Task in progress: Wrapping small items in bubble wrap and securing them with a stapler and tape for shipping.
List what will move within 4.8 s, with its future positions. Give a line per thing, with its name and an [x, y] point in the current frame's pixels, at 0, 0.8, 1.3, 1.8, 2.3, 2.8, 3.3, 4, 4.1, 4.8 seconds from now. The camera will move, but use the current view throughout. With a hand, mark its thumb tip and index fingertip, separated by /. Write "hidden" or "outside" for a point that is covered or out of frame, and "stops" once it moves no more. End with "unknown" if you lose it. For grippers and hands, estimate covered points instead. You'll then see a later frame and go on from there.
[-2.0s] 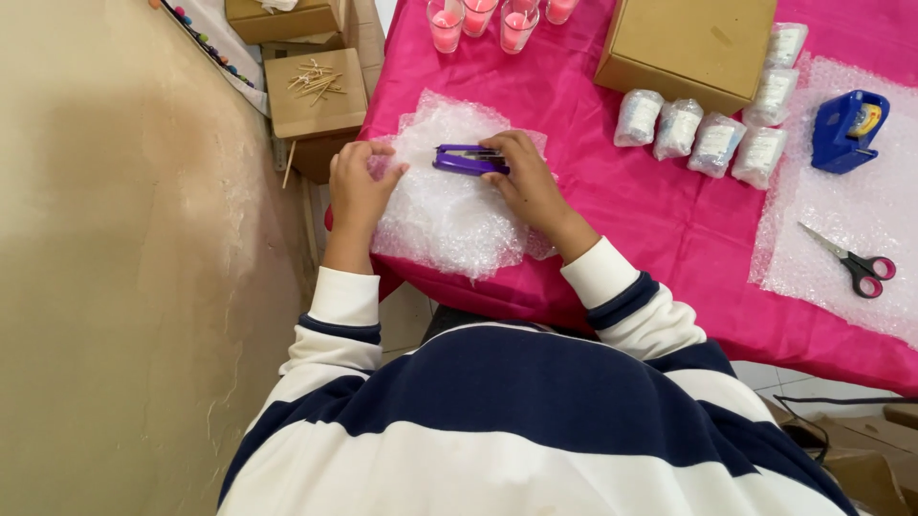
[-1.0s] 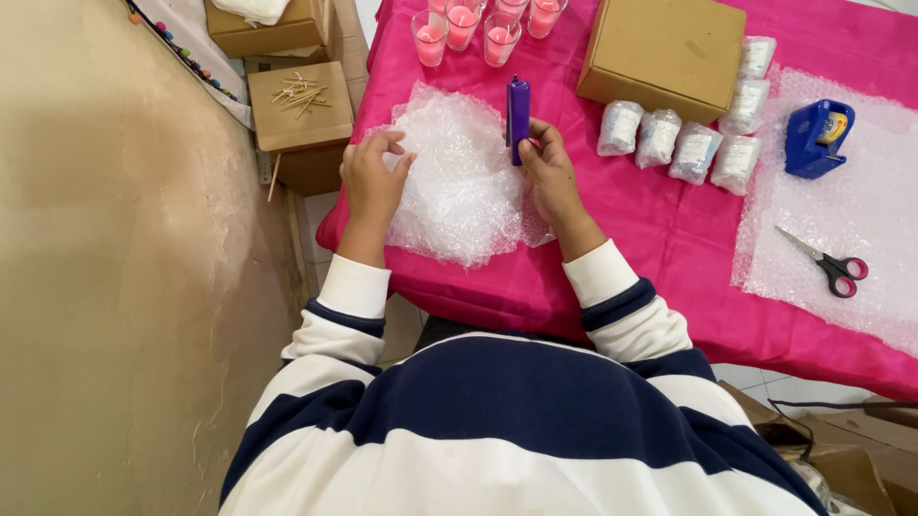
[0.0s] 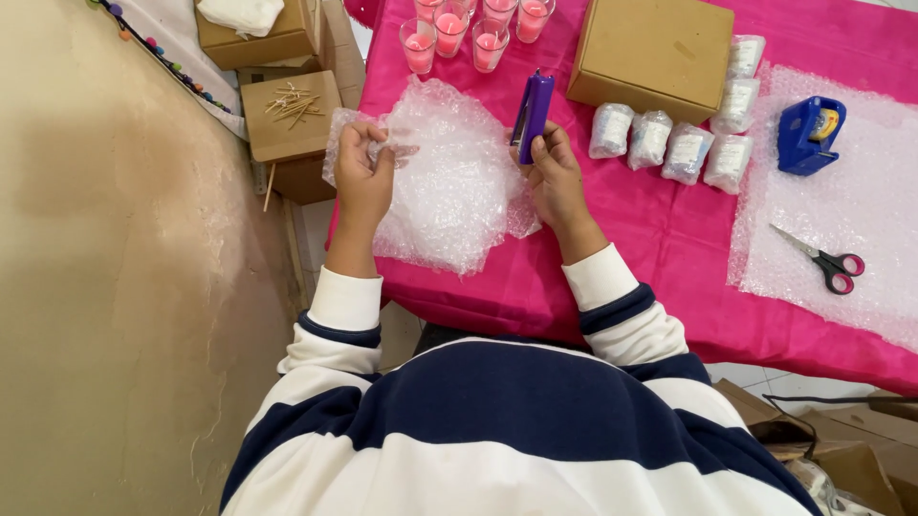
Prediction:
purple stapler: [534, 118] [482, 156] [489, 139] [438, 172] [449, 183] stops
small bubble wrap sheet: [412, 172] [380, 206] [341, 263] [369, 258] [548, 225] [675, 221] [708, 214] [673, 219] [672, 216] [638, 206]
left hand: [387, 150]/[379, 142] [322, 174]/[329, 157] [341, 201]/[364, 189] [364, 211]/[381, 193] [526, 205]/[538, 170] [576, 194]/[574, 173] [610, 156]/[597, 151] [573, 168]/[569, 170] [571, 163]/[570, 166] [609, 208]/[613, 197]
right hand: [535, 136]/[532, 120] [492, 170]/[490, 155] [500, 154]/[494, 143] [445, 191]/[452, 155] [523, 210]/[525, 186] [732, 185]/[726, 198] [792, 186]/[784, 200] [771, 208]/[765, 225] [770, 208]/[765, 226] [655, 283]/[631, 254]

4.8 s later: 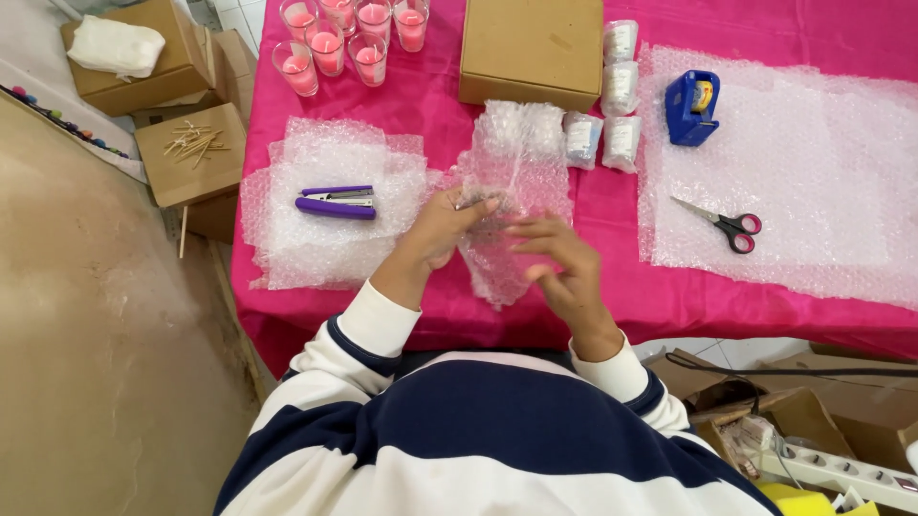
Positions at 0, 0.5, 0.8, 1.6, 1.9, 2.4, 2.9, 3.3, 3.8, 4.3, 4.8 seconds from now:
small bubble wrap sheet: [514, 201] [520, 221] [516, 218] [498, 229] [511, 218] [503, 218] stops
pink candle in a glass: [297, 70] [297, 70] [297, 70] [297, 70] [297, 70] [297, 70] [297, 71] [361, 82] [515, 206] [512, 204] [540, 207]
left hand: [498, 205]/[502, 194] [483, 216]/[473, 211] [475, 207]/[468, 202] [452, 204]/[448, 194] [461, 199]/[460, 184] [351, 97]/[308, 67] [303, 82]/[275, 54] [378, 108]/[347, 63] [519, 237]/[499, 182] [505, 215]/[492, 178] [465, 241]/[465, 200]
right hand: [527, 276]/[511, 249] [565, 222]/[576, 221] [569, 213]/[575, 216] [567, 226]/[572, 224] [570, 221]/[595, 192] [584, 218]/[608, 192] [587, 221]/[603, 199] [577, 219]/[589, 200] [499, 230]/[517, 182] [500, 230]/[522, 178] [530, 228]/[551, 189]

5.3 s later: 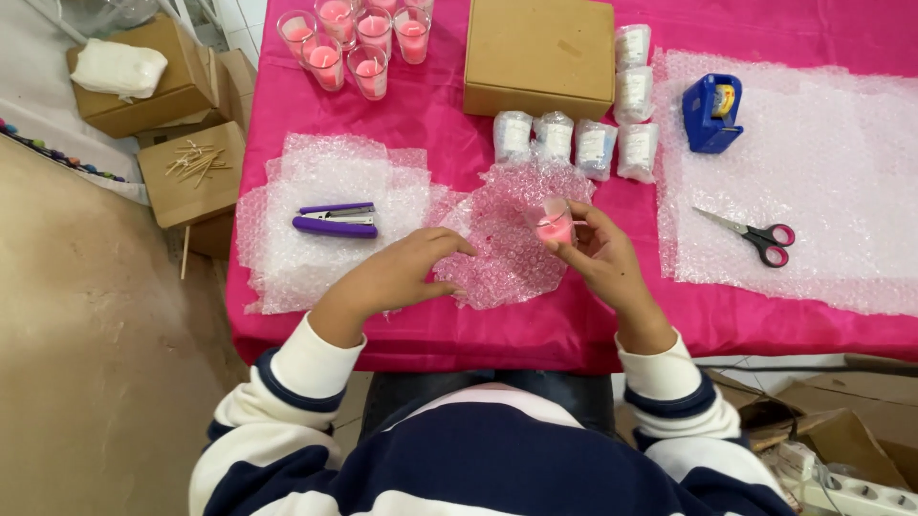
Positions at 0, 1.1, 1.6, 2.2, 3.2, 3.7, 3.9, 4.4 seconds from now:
small bubble wrap sheet: [512, 236] [518, 210] [518, 207] [514, 211] [518, 212] stops
pink candle in a glass: [555, 224] [514, 243] [510, 259] [536, 233] [507, 252] stops
left hand: [458, 295]/[471, 257] [479, 298]/[483, 247] [481, 294]/[479, 252] [482, 294]/[482, 251] [476, 286]/[470, 257] [476, 270]/[470, 261] [478, 266]/[472, 258] [481, 253]/[483, 243]
right hand: [550, 245]/[561, 203] [518, 262]/[526, 224] [510, 284]/[510, 240] [533, 253]/[547, 211] [514, 267]/[516, 237] [518, 272]/[521, 242] [511, 292]/[520, 241] [515, 273]/[521, 251]

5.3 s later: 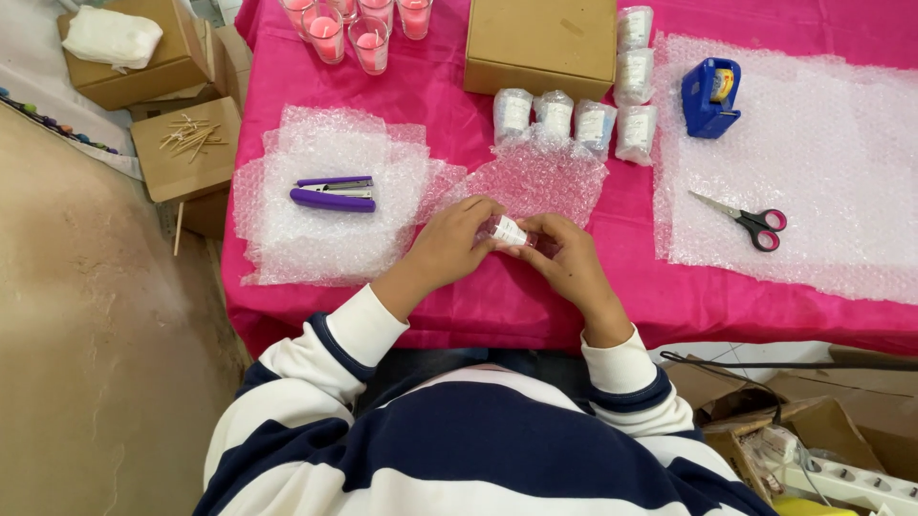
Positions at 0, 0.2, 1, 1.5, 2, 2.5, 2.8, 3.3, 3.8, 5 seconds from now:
small bubble wrap sheet: [528, 191] [530, 192] [530, 204] [531, 212] [527, 210] [538, 202] [520, 225] [517, 231] [512, 211] [520, 193]
left hand: [500, 246]/[499, 218] [504, 240]/[505, 214] [504, 237]/[508, 210] [503, 228]/[496, 209] [505, 228]/[497, 208] [504, 228]/[498, 209] [499, 226]/[489, 212] [494, 225]/[484, 208] [496, 217]/[485, 201] [497, 251]/[511, 214]
right hand: [511, 251]/[518, 223] [511, 246]/[520, 224] [559, 177]/[572, 163] [550, 206]/[561, 209] [542, 209]/[561, 182] [650, 168]/[545, 173] [558, 260]/[526, 205] [560, 334]/[517, 216] [516, 254]/[523, 218] [530, 186]/[549, 159]

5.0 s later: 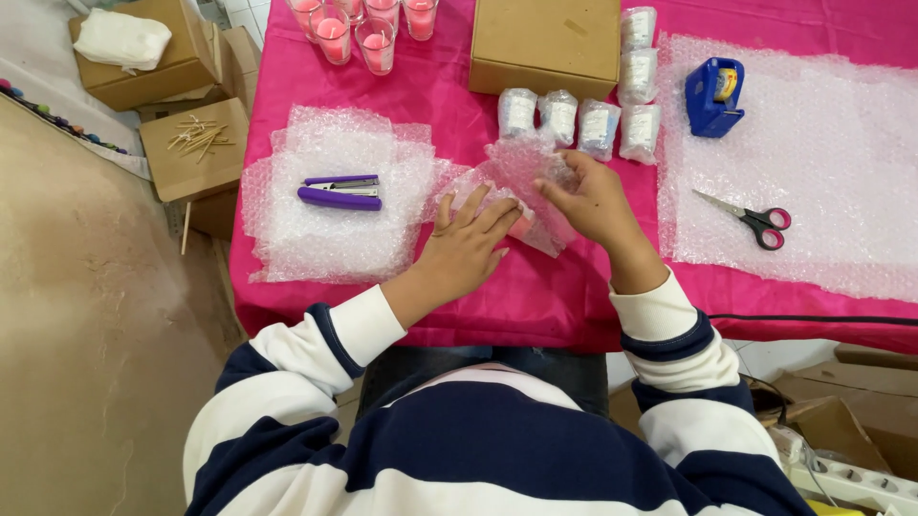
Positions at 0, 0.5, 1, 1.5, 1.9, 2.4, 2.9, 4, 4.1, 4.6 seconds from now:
small bubble wrap sheet: [525, 192] [509, 201] [505, 204] [508, 215] [506, 224] [509, 227] [514, 208] [521, 204] stops
pink candle in a glass: [515, 221] [516, 223] [511, 228] [511, 222] [509, 225] [512, 222] [515, 209] [521, 205] stops
left hand: [501, 249]/[516, 212] [500, 253]/[515, 213] [479, 253]/[504, 220] [470, 250]/[492, 232] [481, 236]/[508, 198] [486, 220]/[503, 215] [502, 212]/[507, 205] [510, 228]/[514, 198] [512, 217]/[513, 197] [509, 208]/[516, 200]
right hand: [534, 184]/[554, 158] [540, 210]/[527, 201] [525, 240]/[517, 224] [506, 254]/[511, 233] [511, 261]/[500, 240] [510, 258]/[514, 230] [535, 228]/[530, 209] [542, 217]/[538, 198] stops

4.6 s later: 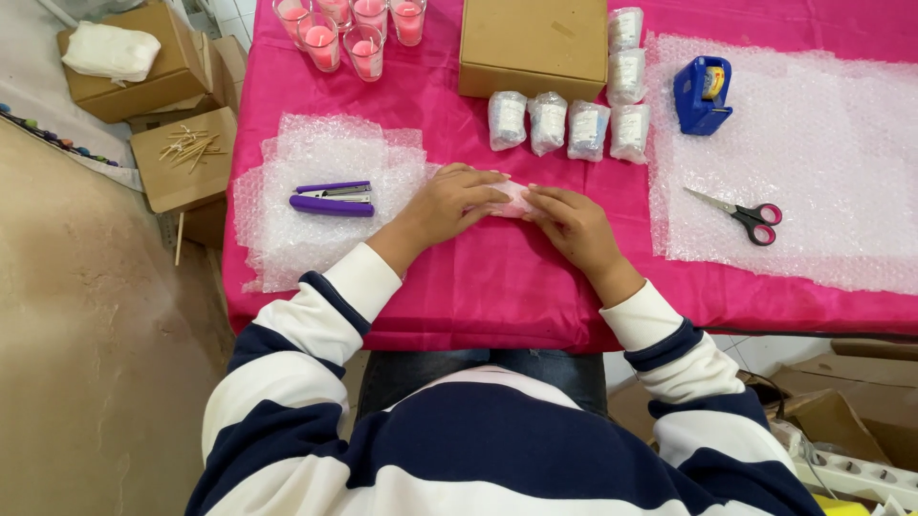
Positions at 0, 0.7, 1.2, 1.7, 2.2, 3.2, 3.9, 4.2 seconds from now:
small bubble wrap sheet: [511, 199] [503, 194] [506, 212] [532, 193] [534, 168] [523, 154] stops
pink candle in a glass: [512, 201] [507, 194] [522, 206] [544, 186] [537, 163] [525, 148] stops
left hand: [499, 208]/[505, 200] [501, 200]/[502, 180] [505, 149]/[514, 161] [548, 175]/[549, 189] [529, 160]/[544, 181] [515, 148]/[535, 165] [515, 148]/[532, 164] [516, 149]/[521, 159]
right hand: [530, 213]/[524, 197] [524, 209]/[522, 195] [556, 199]/[539, 193] [576, 170]/[559, 162] [747, 99]/[755, 84] [730, 99]/[727, 102] [720, 116]/[723, 119] [717, 118]/[716, 120]

